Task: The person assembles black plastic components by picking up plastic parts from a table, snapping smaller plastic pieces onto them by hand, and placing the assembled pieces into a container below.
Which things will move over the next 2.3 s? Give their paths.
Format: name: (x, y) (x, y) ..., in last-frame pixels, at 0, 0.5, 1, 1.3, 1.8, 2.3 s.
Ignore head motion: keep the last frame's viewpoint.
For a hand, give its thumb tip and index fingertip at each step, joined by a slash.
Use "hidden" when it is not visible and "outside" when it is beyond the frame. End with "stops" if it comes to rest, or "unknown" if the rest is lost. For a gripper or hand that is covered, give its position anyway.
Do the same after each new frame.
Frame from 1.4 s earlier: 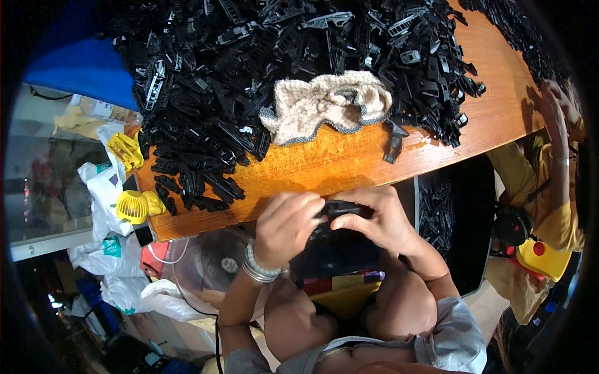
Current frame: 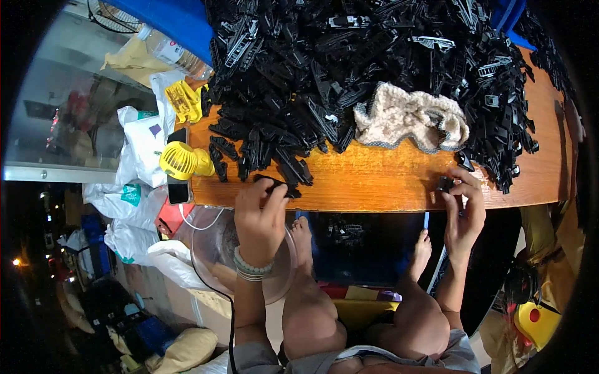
long black plastic part: (278, 187) (317, 222) (375, 195) (367, 199) hidden hidden
small black plastic piece: (446, 184) (466, 189) (392, 194) (377, 199) hidden hidden
long black plastic part: (290, 167) (290, 167) (290, 167) (290, 167) (290, 167) (318, 169)
small black plastic piece: (465, 162) (465, 162) (465, 162) (465, 162) (467, 164) (423, 181)
left hand: (282, 200)/(283, 184) (321, 237)/(326, 234) (356, 198)/(357, 186) (360, 201)/(361, 189) (285, 181)/(285, 171) (326, 188)/(324, 171)
right hand: (445, 193)/(451, 189) (477, 191)/(467, 172) (398, 206)/(401, 185) (387, 210)/(387, 191) (462, 170)/(471, 156) (422, 188)/(429, 167)

